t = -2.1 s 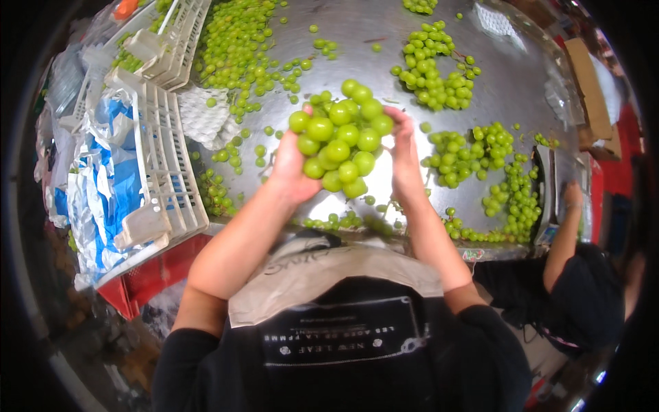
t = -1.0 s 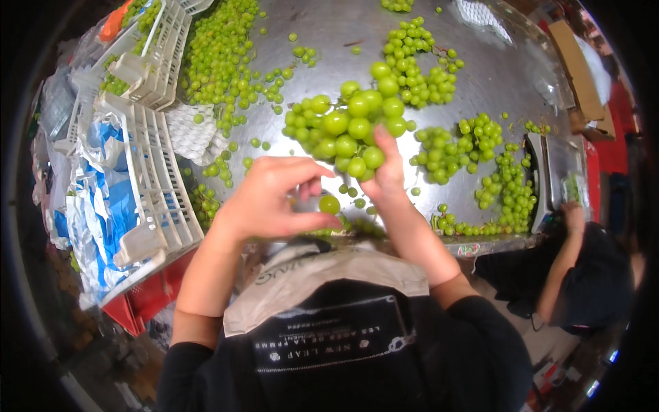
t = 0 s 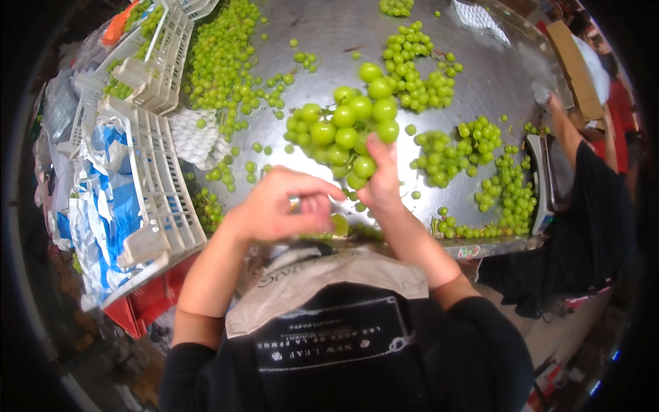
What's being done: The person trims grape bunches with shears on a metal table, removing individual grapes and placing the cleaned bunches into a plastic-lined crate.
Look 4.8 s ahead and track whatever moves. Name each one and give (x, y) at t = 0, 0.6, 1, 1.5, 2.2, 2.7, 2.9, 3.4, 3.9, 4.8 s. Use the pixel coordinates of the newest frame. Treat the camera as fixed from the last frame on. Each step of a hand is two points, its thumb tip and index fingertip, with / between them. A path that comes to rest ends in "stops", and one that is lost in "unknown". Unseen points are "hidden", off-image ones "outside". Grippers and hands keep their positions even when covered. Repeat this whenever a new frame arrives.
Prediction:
green grape bunch: (358, 124) (309, 133) (317, 142) (314, 143) (314, 145) (373, 131) (435, 119) (473, 129) (464, 121) (464, 121)
green grape bunch: (301, 129) (301, 129) (301, 129) (301, 129) (301, 129) (301, 129) (301, 129) (301, 129) (302, 127) (292, 169)
left hand: (324, 209)/(333, 197) (271, 125)/(311, 117) (281, 126)/(324, 123) (273, 139)/(313, 124) (280, 150)/(298, 123) (354, 197)/(318, 106) (293, 172)/(277, 122) (280, 141)/(274, 120) (314, 159)/(302, 147) (301, 156)/(299, 147)
right hand: (361, 139)/(375, 109) (359, 124)/(361, 86) (338, 152)/(332, 100) (336, 164)/(347, 124) (344, 167)/(352, 132) (420, 121)/(360, 107) (471, 116)/(429, 97) (482, 120)/(493, 119) (320, 140)/(319, 114) (346, 182)/(315, 146)

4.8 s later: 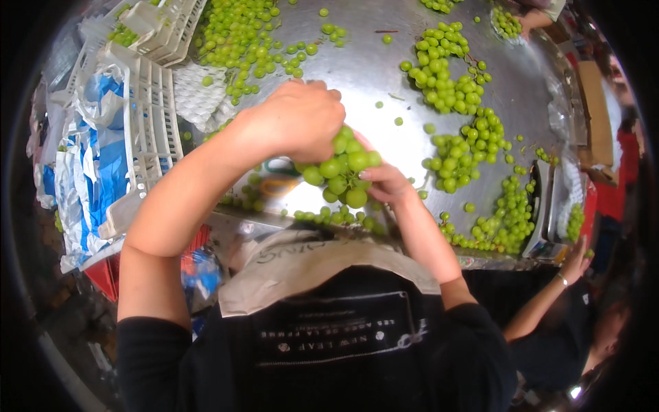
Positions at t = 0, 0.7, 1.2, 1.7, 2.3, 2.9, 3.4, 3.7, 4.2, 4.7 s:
green grape bunch: (340, 168) (334, 206) (304, 222) (313, 219) (320, 178) (318, 102) (519, 108) (505, 119) (487, 126) (482, 132)
left hand: (321, 136)/(318, 125) (313, 140)/(321, 135) (309, 165)/(308, 154) (312, 157)/(317, 152) (302, 126)/(344, 121) (271, 75)/(329, 68) (354, 132)/(326, 46) (349, 147)/(339, 59) (384, 153)/(377, 119) (385, 144)/(385, 127)
right hand: (365, 175)/(334, 127) (363, 192)/(331, 136) (369, 197)/(323, 167) (381, 185)/(332, 170) (404, 121)/(334, 149) (402, 111)/(398, 84) (414, 119)/(408, 67) (471, 102)/(411, 56) (470, 107)/(415, 65) (470, 114)/(405, 76)

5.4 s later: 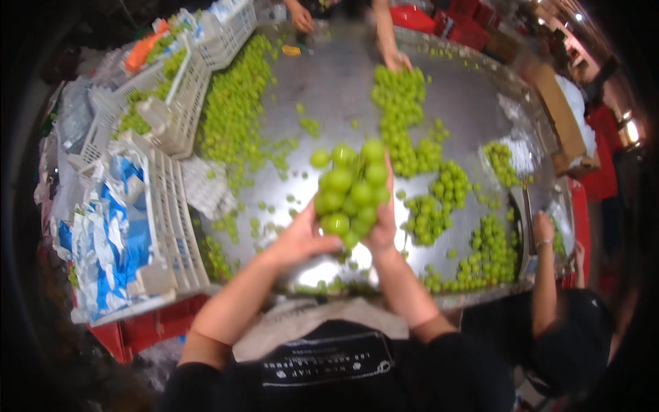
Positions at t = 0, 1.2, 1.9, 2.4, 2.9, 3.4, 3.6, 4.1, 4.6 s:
green grape bunch: (350, 191) (394, 168) (379, 175) (364, 191) (361, 202) (389, 197) (388, 198) (371, 209) (419, 207)
left hand: (337, 240)/(325, 185) (361, 227)/(350, 185) (356, 228)/(357, 203) (345, 205)/(354, 182) (333, 193)/(331, 161) (350, 222)/(348, 204) (350, 219)/(354, 197) (339, 205)/(346, 190) (312, 204)/(325, 185)
right hand: (388, 205)/(375, 155) (443, 167)/(384, 128) (422, 175)/(372, 145) (398, 198)/(362, 163) (405, 195)/(352, 176) (416, 184)/(365, 159) (413, 185)/(362, 163) (411, 194)/(356, 172) (451, 200)/(418, 176)

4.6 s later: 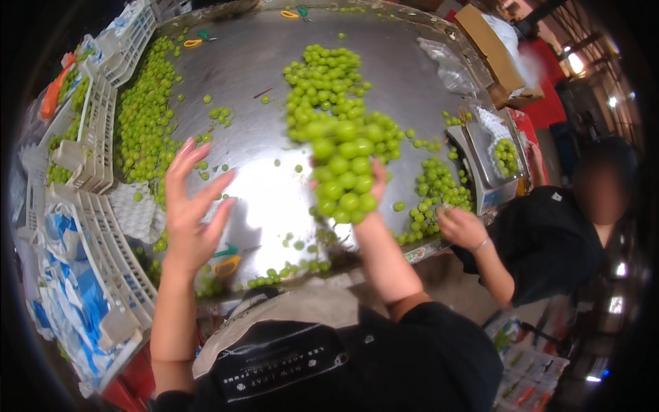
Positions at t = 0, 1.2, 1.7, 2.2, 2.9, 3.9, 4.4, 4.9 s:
green grape bunch: hidden hidden (71, 341) hidden hidden hidden (215, 175) (260, 194)
blue and white paper wrapper: hidden hidden (70, 296) (40, 308) (29, 265) (31, 232) stops
left hand: (225, 201)/(230, 177) (59, 335)/(53, 333) (62, 336)/(65, 341) unknown
right hand: (379, 155)/(337, 138) (342, 148)/(348, 121) (254, 221)/(250, 187) (224, 226)/(225, 190) unknown

